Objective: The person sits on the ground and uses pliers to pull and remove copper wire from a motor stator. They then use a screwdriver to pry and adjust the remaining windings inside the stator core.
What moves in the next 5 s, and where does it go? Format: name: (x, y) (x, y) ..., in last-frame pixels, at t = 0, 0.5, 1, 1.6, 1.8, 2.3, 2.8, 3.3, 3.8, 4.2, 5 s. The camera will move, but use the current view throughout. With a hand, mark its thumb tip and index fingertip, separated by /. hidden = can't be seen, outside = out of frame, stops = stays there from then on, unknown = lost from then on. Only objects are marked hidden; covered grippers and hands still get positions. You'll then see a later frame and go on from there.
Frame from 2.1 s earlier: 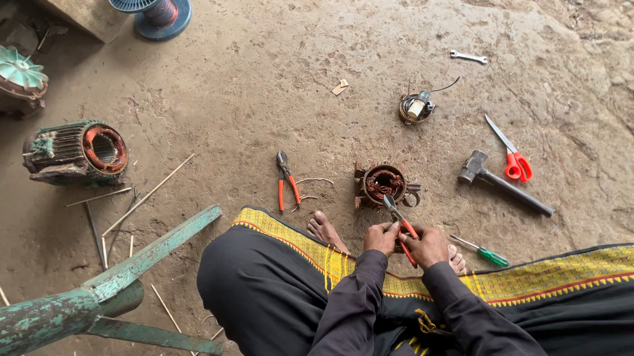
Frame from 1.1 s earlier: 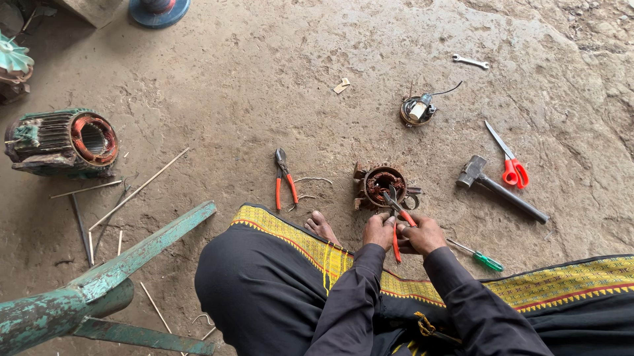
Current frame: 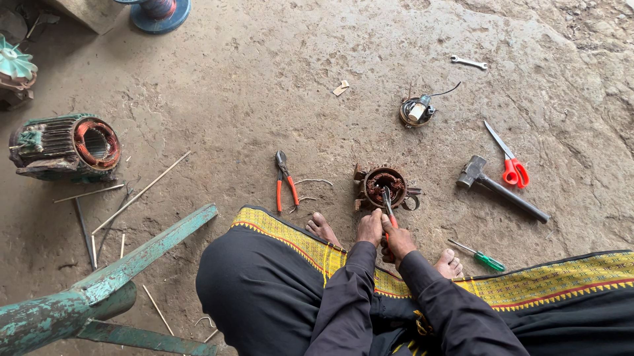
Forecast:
orange-handled metal snips: (390, 213) (390, 214) (392, 214) (392, 211) (391, 210) (392, 216) (391, 211) (389, 211) (395, 211) (427, 215) (407, 220)
left hand: (382, 198)/(385, 216) (382, 200)/(383, 214) (390, 201)/(399, 205) (386, 201)/(395, 213) (382, 197)/(393, 210) (398, 200)/(402, 212) (399, 201)/(402, 214) (398, 203)/(400, 212) (384, 213)/(386, 220) (383, 199)/(380, 189) (372, 192)/(370, 190)
right hand: (380, 209)/(381, 232) (381, 210)/(383, 234) (387, 222)/(397, 217) (384, 215)/(385, 220) (386, 209)/(383, 213) (383, 219)/(384, 216) (386, 216)/(385, 231) (384, 217)/(379, 237) (388, 220)/(391, 218) (427, 231)/(432, 226) (411, 241)/(403, 235)

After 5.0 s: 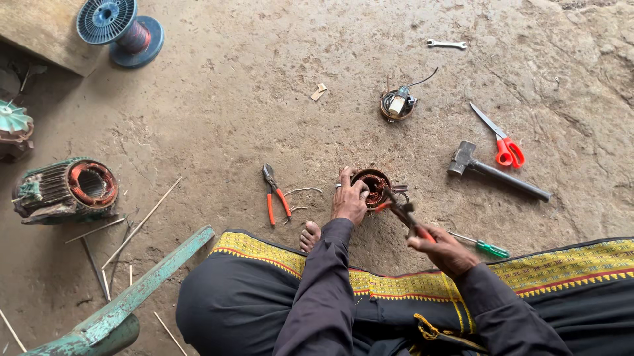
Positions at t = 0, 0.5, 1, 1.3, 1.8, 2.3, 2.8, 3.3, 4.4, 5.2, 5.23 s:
orange-handled metal snips: (404, 217) (415, 206) (386, 213) (385, 211) (382, 211) (382, 211) (379, 209) (382, 210) (385, 220) (379, 214) (380, 214)
left hand: (366, 192)/(365, 190) (376, 219)/(388, 205) (388, 227)/(383, 226) (384, 222)/(382, 220) (382, 216)/(384, 217) (377, 208)/(385, 219) (388, 208)/(389, 220) (380, 194)/(393, 211) (380, 221)/(378, 226) (378, 208)/(378, 223) (379, 209)/(378, 223)
right hand: (410, 238)/(403, 231) (427, 221)/(417, 222) (385, 216)/(381, 225) (381, 214)/(377, 222) (373, 208)/(374, 224) (372, 215)/(369, 231) (375, 217)/(379, 234) (370, 219)/(378, 235) (394, 224)/(388, 234) (382, 215)/(385, 224) (382, 216)/(385, 225)

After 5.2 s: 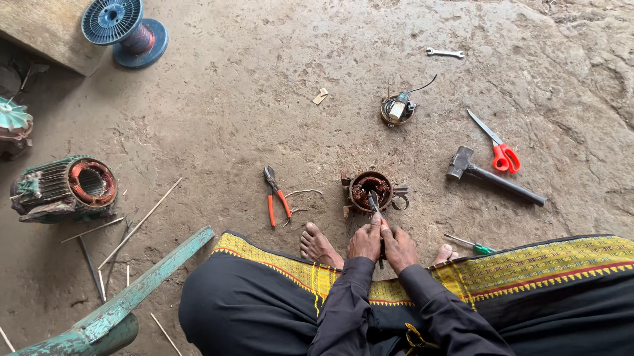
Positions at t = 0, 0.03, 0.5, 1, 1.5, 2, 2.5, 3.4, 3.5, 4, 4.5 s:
left hand: (377, 211)/(377, 226) (378, 211)/(377, 227) (388, 212)/(381, 228) (391, 214)/(381, 230) (393, 213)/(382, 232) (392, 212)/(377, 224) (388, 201)/(387, 222) (381, 195)/(386, 214) stops
right hand: (381, 218)/(384, 227) (381, 219)/(384, 228) (377, 224)/(385, 227) (377, 227)/(375, 242) (377, 227)/(378, 241) (375, 226)/(373, 244) (381, 229)/(377, 223) (371, 219)/(366, 227) (370, 217)/(365, 229) (372, 222)/(373, 230) (375, 225)/(372, 226)

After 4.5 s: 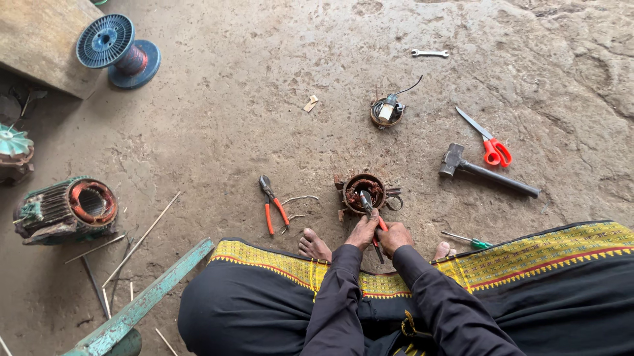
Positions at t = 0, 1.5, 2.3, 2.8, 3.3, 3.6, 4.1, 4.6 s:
orange-handled metal snips: (372, 214) (369, 212) (412, 218) (415, 216) (415, 219) (416, 221) (426, 221) (420, 222)
left hand: (376, 197)/(383, 212) (364, 200)/(378, 212) (360, 197)/(354, 192) (377, 219)/(355, 201) (391, 222)/(355, 198) (396, 216)/(361, 193) (380, 205)/(369, 188) (372, 214)/(366, 207)
right hand: (373, 227)/(371, 228) (364, 215)/(361, 234) (407, 229)/(399, 229) (409, 226)/(401, 225) (409, 228)/(401, 227) (410, 228)/(403, 229) (419, 227)/(412, 228) (415, 232)/(407, 231)

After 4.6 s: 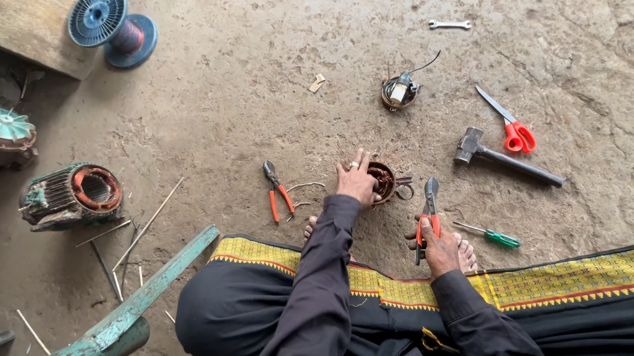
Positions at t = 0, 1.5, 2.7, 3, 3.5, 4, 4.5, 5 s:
orange-handled metal snips: (430, 210) (417, 219) (421, 220) (422, 220) stops
left hand: (380, 201)/(374, 193) (366, 212)/(366, 181) (370, 220)/(366, 216) (374, 216)/(368, 214) (368, 204)/(360, 206) (374, 214)/(365, 198) (371, 211)/(364, 208) (371, 211)/(362, 208)
right hand: (425, 220)/(417, 218) (411, 230)/(400, 230) (414, 230)/(401, 231) stops

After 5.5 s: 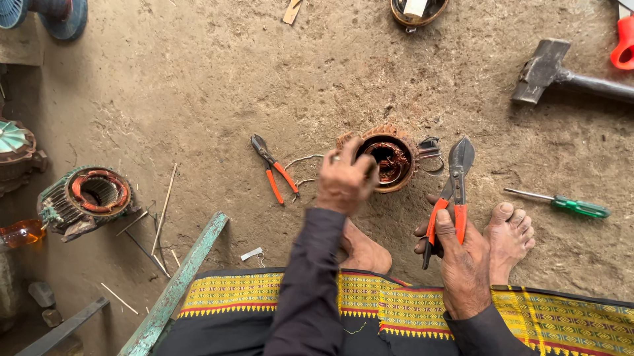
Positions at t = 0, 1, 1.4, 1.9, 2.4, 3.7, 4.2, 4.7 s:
orange-handled metal snips: (456, 190) (456, 189) (455, 190) (447, 191) (455, 191) (487, 181) (502, 105) (502, 105)
green-handled screwdriver: (557, 201) (557, 201) (557, 201) (557, 201) (557, 201) (557, 201) (556, 211) (481, 215)
left hand: (377, 167)/(369, 159) (391, 203)/(378, 181) (393, 197)/(380, 169) (401, 213)/(389, 176) (358, 190)/(356, 184) (366, 212)/(369, 179) (331, 317)/(339, 273) (327, 336)/(336, 301)
right hand: (443, 211)/(430, 203) (442, 211)/(429, 202) (444, 212)/(429, 205) (437, 214)/(423, 204) (444, 212)/(430, 204) (466, 217)/(457, 211) (521, 203)/(545, 170) (499, 232)/(466, 205)

